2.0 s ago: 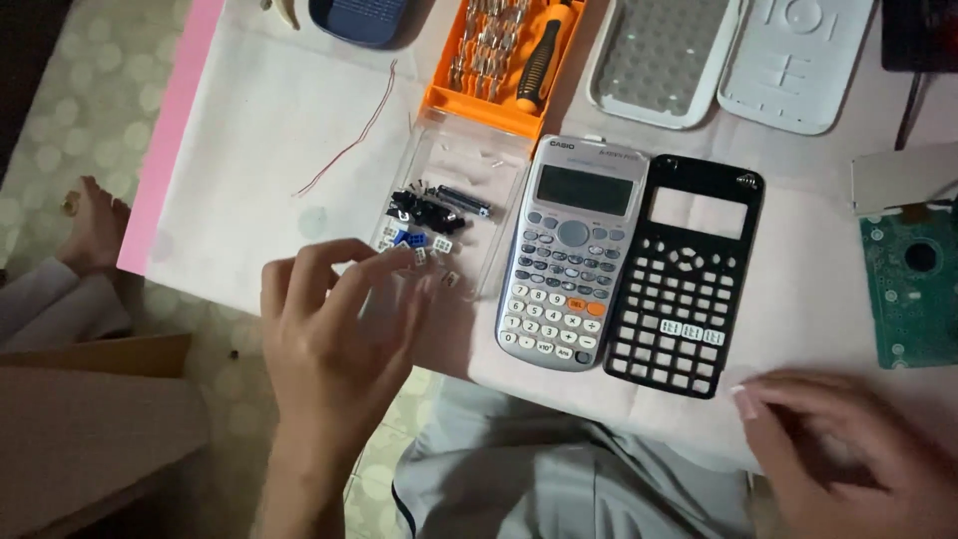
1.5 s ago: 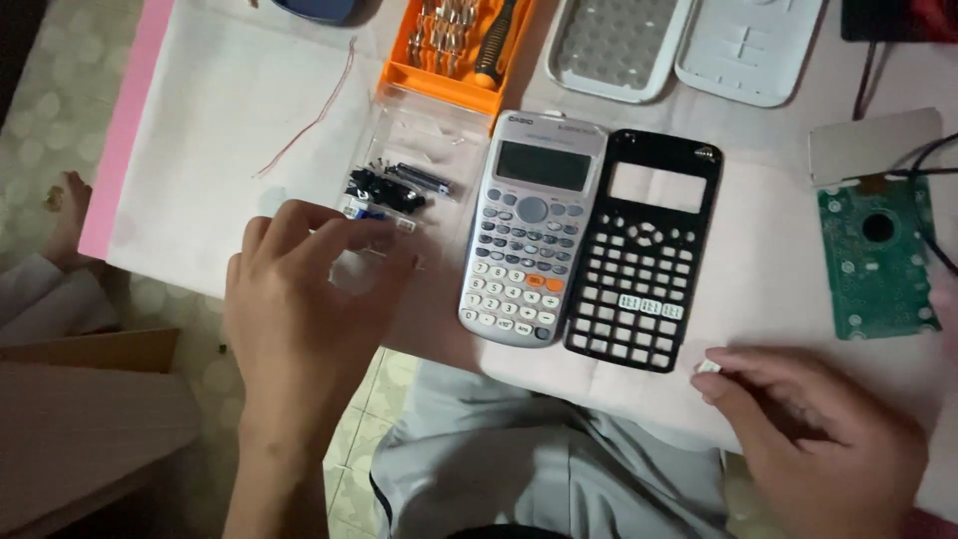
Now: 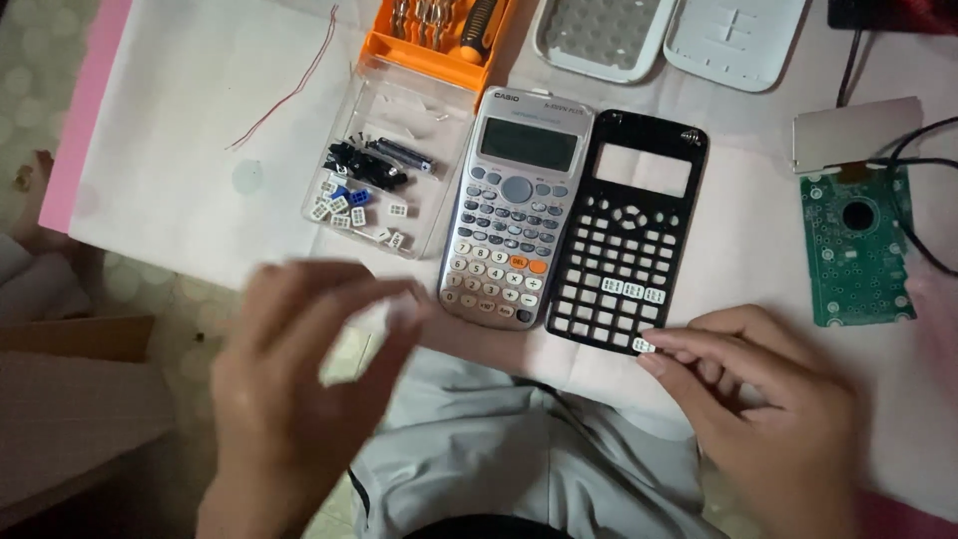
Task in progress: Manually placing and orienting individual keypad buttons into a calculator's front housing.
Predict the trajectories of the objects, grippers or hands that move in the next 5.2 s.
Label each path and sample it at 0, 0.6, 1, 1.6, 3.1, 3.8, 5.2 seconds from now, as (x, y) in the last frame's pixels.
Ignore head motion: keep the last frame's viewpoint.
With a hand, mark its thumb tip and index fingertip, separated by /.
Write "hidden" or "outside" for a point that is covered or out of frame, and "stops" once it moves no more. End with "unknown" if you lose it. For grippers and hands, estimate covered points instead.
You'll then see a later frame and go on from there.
white keypad button: (404, 310) (430, 304) (431, 305) (430, 305) (437, 359) hidden (574, 290)
left hand: (412, 293)/(407, 281) (400, 307)/(403, 295) (417, 307)/(419, 300) (432, 304)/(425, 295) (427, 363)/(434, 349) (567, 419)/(596, 369) (409, 208)/(402, 221)
right hand: (643, 356)/(649, 334) (659, 343)/(658, 335) (653, 340)/(661, 345) (644, 343)/(662, 335) (663, 341)/(683, 349) (624, 375)/(622, 368) (579, 299)/(596, 271)

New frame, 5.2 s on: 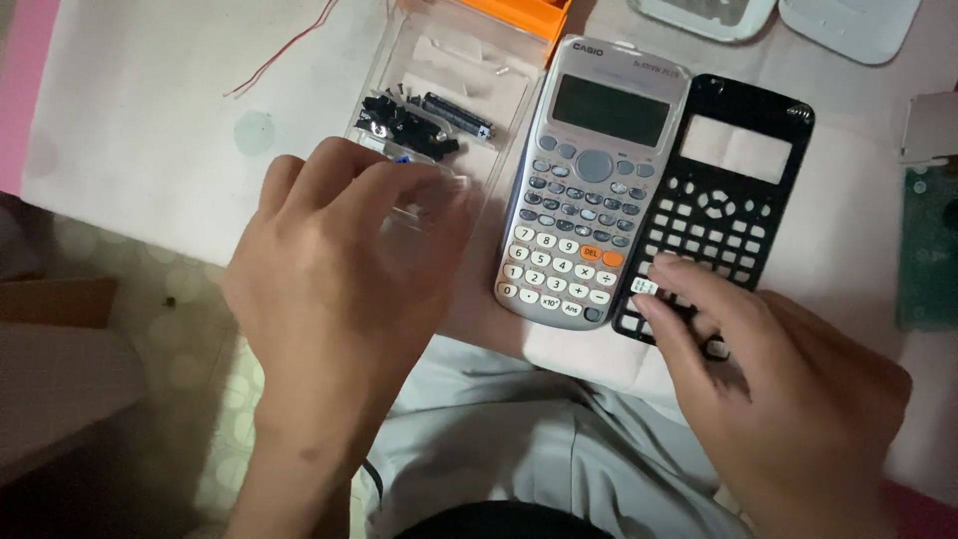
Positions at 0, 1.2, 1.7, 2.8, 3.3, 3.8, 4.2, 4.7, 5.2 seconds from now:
white 6 keypad button: hidden (582, 314) (694, 419) (694, 432) (685, 432) (725, 447) (709, 443) (704, 446) (689, 443)
left hand: (453, 182)/(446, 199) (556, 324)/(551, 316) (644, 444)/(691, 408) (654, 443)/(690, 441) (632, 429)/(668, 432) (651, 446)/(695, 442) (669, 452)/(724, 446) (730, 462)/(718, 438) (720, 464)/(697, 434)
right hand: (644, 295)/(672, 266) (663, 340)/(716, 441) (674, 428)/(704, 390) (690, 450)/(687, 416) (697, 448)/(697, 415) (745, 453)/(715, 424) (724, 459)/(693, 423) (728, 520)/(702, 412) (704, 532)/(684, 431)

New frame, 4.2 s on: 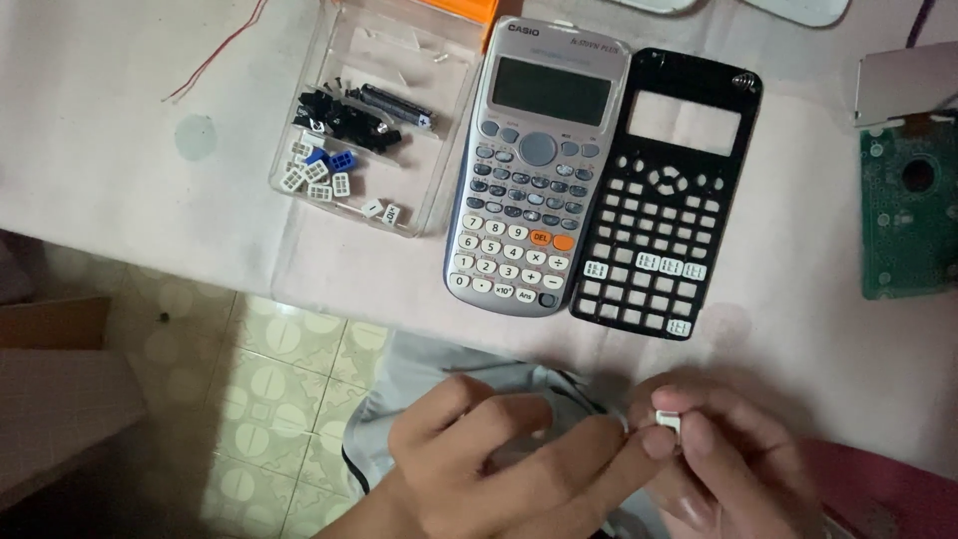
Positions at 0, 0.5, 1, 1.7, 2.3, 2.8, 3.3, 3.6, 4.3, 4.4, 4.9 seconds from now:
white 6 keypad button: (668, 422) (661, 426) (659, 425) (662, 407) (560, 374) (523, 358) (572, 380) (638, 400) (743, 435) (728, 418) (703, 286)
left hand: (617, 432)/(674, 423) (678, 438)/(663, 414) (675, 443)/(648, 413) (638, 439)/(643, 403) (553, 390)/(542, 361) (515, 369)/(503, 342) (561, 390)/(557, 366) (633, 408)/(633, 379) (735, 441)/(768, 414) (725, 430)/(758, 415) (600, 398)/(602, 372)
right hand: (697, 439)/(665, 405) (701, 502)/(672, 393) (689, 516)/(666, 415) (652, 428)/(666, 399) (574, 411)/(591, 374) (542, 387)/(560, 351) (589, 398)/(612, 357) (646, 422)/(662, 381) (720, 411)/(726, 404) (744, 405)/(743, 388) (703, 287)/(724, 255)

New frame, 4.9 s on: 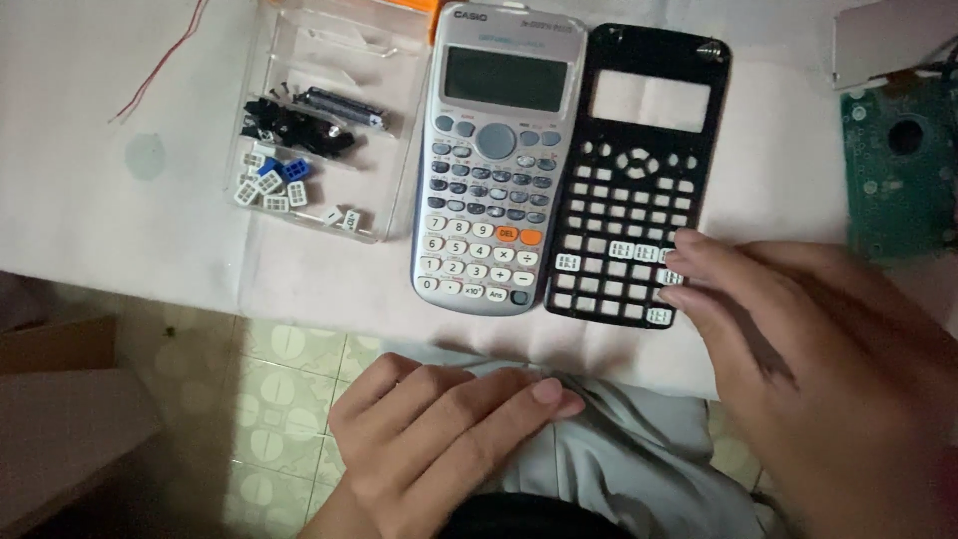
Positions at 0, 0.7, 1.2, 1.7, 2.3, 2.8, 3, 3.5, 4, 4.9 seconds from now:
white minus keypad button: (332, 216) (332, 216) (332, 216) hidden hidden hidden hidden hidden (586, 374) (566, 277)
left hand: (561, 404)/(560, 378) (516, 404)/(533, 366) (341, 220)/(314, 218) (323, 227)/(317, 211) (300, 211)/(315, 231) (471, 321)/(457, 334) (546, 494)/(601, 442) (564, 478)/(600, 473) (480, 464)/(506, 451) (350, 358)/(376, 343)
right hand: (669, 278)/(687, 244) (679, 275)/(680, 262) (702, 304)/(690, 287) (756, 293)/(739, 281) (767, 290)/(742, 285) (730, 336)/(714, 315) (635, 468)/(611, 410) (640, 501)/(606, 440) (628, 430)/(630, 368) (552, 269)/(574, 264)

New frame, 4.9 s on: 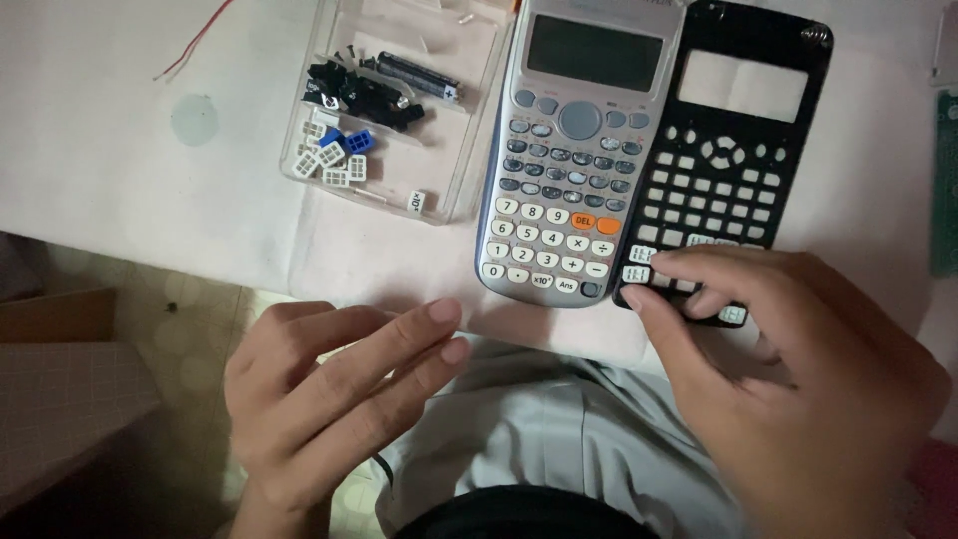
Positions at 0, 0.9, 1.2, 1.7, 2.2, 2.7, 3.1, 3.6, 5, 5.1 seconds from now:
white minus keypad button: (636, 274) (632, 273) (635, 272) (718, 454) (722, 474) (716, 449) (719, 404) (679, 288) (651, 275) (651, 276)
left hand: (433, 354)/(459, 338) (428, 340)/(446, 330) (428, 345)/(447, 334) (642, 442)/(688, 445) (663, 441)/(726, 439) (668, 446)/(712, 420) (685, 431)/(714, 403) (662, 407)/(642, 383) (699, 339)/(677, 308) (703, 346)/(684, 313)
right hand: (636, 266)/(670, 262) (637, 262)/(655, 268) (638, 259)/(660, 264) (727, 439)/(724, 422) (732, 470)/(767, 410) (701, 482)/(692, 435) (718, 417)/(704, 401) (692, 312)/(705, 278) (735, 332)/(887, 190) (718, 340)/(864, 182)

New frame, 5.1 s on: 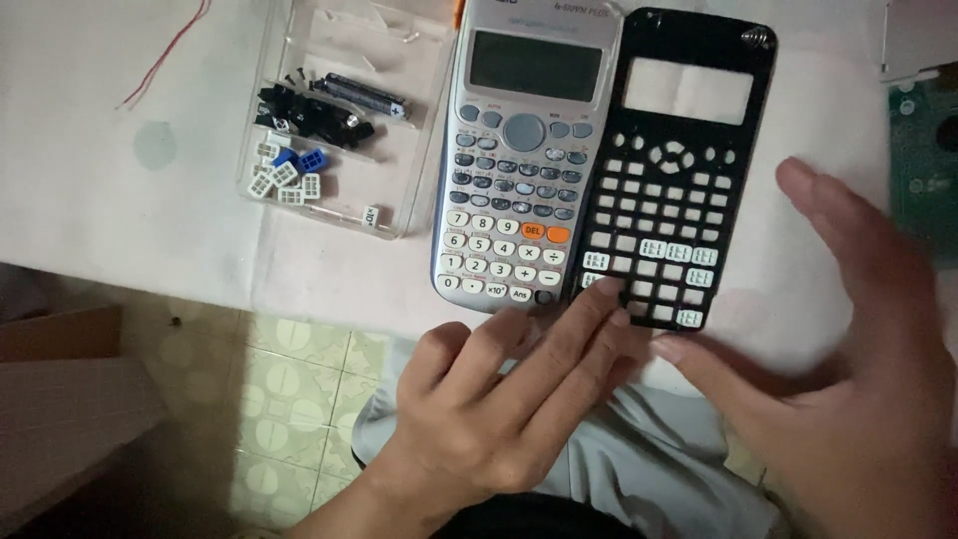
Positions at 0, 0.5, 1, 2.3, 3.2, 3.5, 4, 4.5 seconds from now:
left hand: (637, 349)/(619, 316) (628, 364)/(616, 311) (575, 371)/(584, 327) (591, 383)/(604, 369) (597, 384)/(607, 374) (598, 380)/(605, 373) (595, 382)/(610, 373) (596, 373)/(604, 370)
right hand: (672, 341)/(797, 180) (658, 335)/(780, 185) (654, 339)/(776, 183) (650, 321)/(731, 264) (649, 307)/(686, 253) (648, 311)/(676, 259) (629, 347)/(652, 266) (627, 340)/(653, 262)

